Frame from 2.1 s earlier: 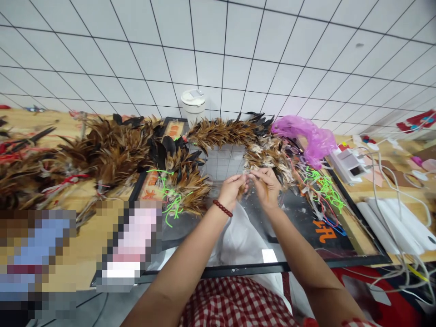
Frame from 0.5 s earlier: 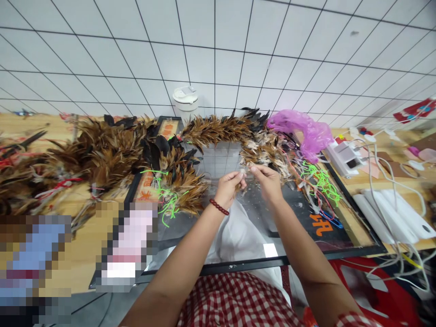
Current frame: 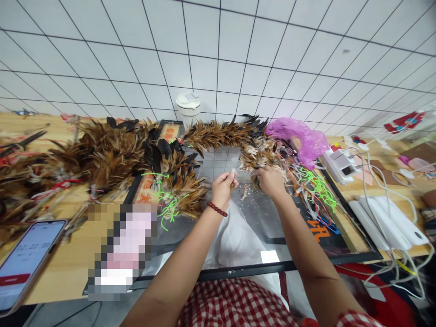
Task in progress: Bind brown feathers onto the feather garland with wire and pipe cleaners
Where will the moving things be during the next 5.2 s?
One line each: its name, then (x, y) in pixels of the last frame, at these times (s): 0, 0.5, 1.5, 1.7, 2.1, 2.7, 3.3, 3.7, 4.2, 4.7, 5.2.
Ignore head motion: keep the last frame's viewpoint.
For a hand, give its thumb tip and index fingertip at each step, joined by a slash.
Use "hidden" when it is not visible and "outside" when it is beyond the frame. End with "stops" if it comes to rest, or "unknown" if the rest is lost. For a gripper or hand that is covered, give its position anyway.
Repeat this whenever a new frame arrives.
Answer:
small bunch of brown feathers: (232, 180) (238, 182) (235, 183) (237, 183) (242, 185) (245, 188) (242, 188) (233, 185) (233, 186) (236, 186) (241, 185)
left hand: (237, 171)/(237, 175) (242, 176)/(242, 177) (239, 173)/(238, 176) (239, 173)/(238, 176) (245, 177)/(245, 183) (250, 181)/(249, 186) (246, 179)/(246, 184) (238, 173)/(237, 178) (237, 173)/(235, 178) (241, 176)/(240, 180) (246, 179)/(246, 183)
right hand: (260, 175)/(256, 175) (256, 180)/(248, 179) (245, 183)/(244, 185) (241, 186)/(240, 188) (248, 177)/(245, 178) (251, 178)/(247, 174) (244, 172)/(242, 174) (243, 168)/(242, 169) (259, 176)/(258, 174) (246, 185)/(245, 184) (251, 184)/(246, 180)

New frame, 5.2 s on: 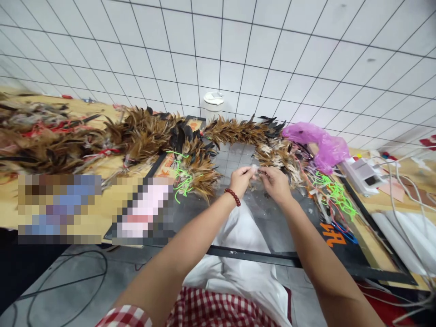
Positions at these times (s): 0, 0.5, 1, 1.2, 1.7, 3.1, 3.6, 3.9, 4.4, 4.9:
blue-handled snips: (343, 231) (343, 231) (343, 231) (343, 231) (343, 231) (343, 231) (343, 231) (343, 231) (343, 231) (341, 214)
right hand: (262, 175)/(257, 172) (270, 171)/(270, 170) (266, 173)/(265, 172) (265, 173)/(264, 173) (264, 171)/(265, 174) (281, 163)/(279, 164) unknown

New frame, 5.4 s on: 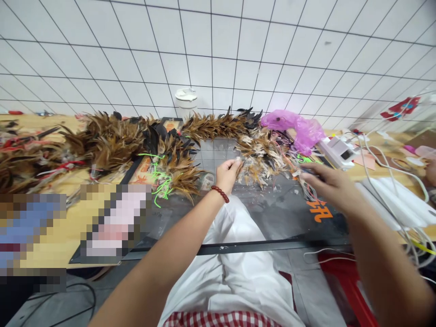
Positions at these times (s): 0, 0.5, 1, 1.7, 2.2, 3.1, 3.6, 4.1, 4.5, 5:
small bunch of brown feathers: (238, 167) (240, 169) (243, 170) (243, 169) (244, 169) (242, 168) (236, 167) (247, 172) (245, 171) (249, 175)
left hand: (242, 160)/(241, 163) (244, 162)/(244, 165) (246, 165)/(246, 168) (245, 165)/(246, 169) (246, 166)/(247, 169) (243, 163)/(244, 166) (240, 157)/(240, 163) (254, 165)/(251, 168) (251, 163)/(248, 169) (258, 166)/(254, 173)
right hand: (300, 176)/(297, 170) (253, 169)/(253, 173) (253, 171)/(254, 175) (255, 172)/(255, 176) (253, 174)/(252, 176) (251, 161)/(251, 161) (251, 163)/(252, 167) (253, 160)/(253, 166) (257, 156)/(253, 156) (253, 164)/(252, 165)

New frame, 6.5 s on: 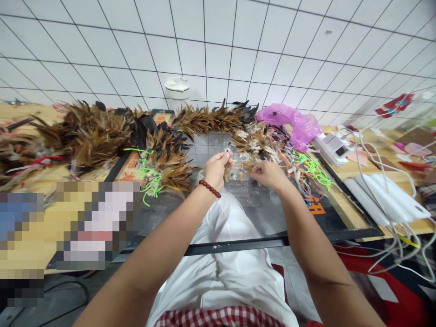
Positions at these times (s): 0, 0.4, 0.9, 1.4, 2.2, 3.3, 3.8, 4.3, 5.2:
small bunch of brown feathers: (228, 164) (230, 165) (231, 169) (235, 172) (239, 171) (231, 170) (240, 166) (238, 168) (241, 174)
left hand: (231, 153)/(231, 155) (234, 154)/(234, 157) (235, 156)/(236, 159) (241, 159)/(240, 159) (247, 160)/(245, 166) (235, 157)/(234, 160) (241, 163)/(243, 168) (240, 160)/(240, 163) (248, 164)/(246, 171)
right hand: (251, 175)/(254, 177) (256, 155)/(258, 155) (257, 154)/(254, 155) (241, 170)/(235, 169) (247, 158)/(247, 160) (256, 161)/(252, 160) (251, 161)/(247, 153) (249, 157)/(248, 156) (247, 159)/(248, 158)

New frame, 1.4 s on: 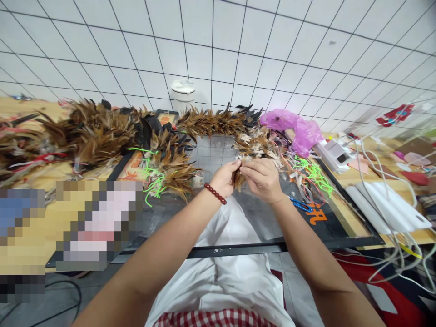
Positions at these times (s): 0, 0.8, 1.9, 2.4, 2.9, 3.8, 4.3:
left hand: (244, 162)/(243, 162) (251, 163)/(248, 169) (238, 160)/(238, 163) (244, 166)/(246, 171) (244, 163)/(244, 166) (252, 167)/(250, 174) (237, 156)/(237, 160)
right hand: (244, 173)/(239, 172) (251, 162)/(251, 164) (259, 164)/(255, 163) (254, 165)/(251, 157) (253, 161)/(252, 159) (251, 163)/(251, 161) (252, 166)/(250, 165)

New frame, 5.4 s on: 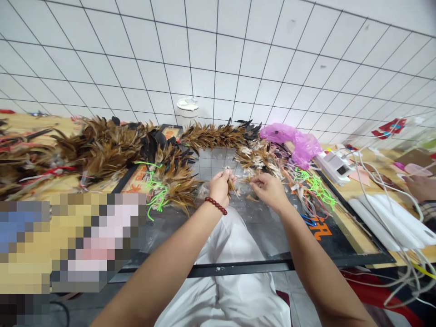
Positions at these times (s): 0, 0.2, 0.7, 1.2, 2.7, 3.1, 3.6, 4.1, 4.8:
small bunch of brown feathers: (230, 181) (230, 182) (239, 183) (239, 183) (235, 182) (227, 177) (226, 176) (227, 175) (229, 176)
left hand: (231, 167)/(231, 173) (232, 167)/(231, 173) (243, 174)/(243, 178) (243, 176)/(243, 179) (241, 170)/(240, 176) (229, 166)/(231, 173) (228, 167)/(231, 174) (230, 165)/(231, 173) (232, 167)/(234, 173)
right hand: (251, 185)/(251, 185) (247, 197)/(249, 198) (244, 182)/(244, 186) (245, 180)/(243, 182) (250, 181)/(251, 181) (249, 184)/(248, 186) (247, 175)/(244, 176) (240, 162)/(242, 164) (252, 179)/(249, 182)

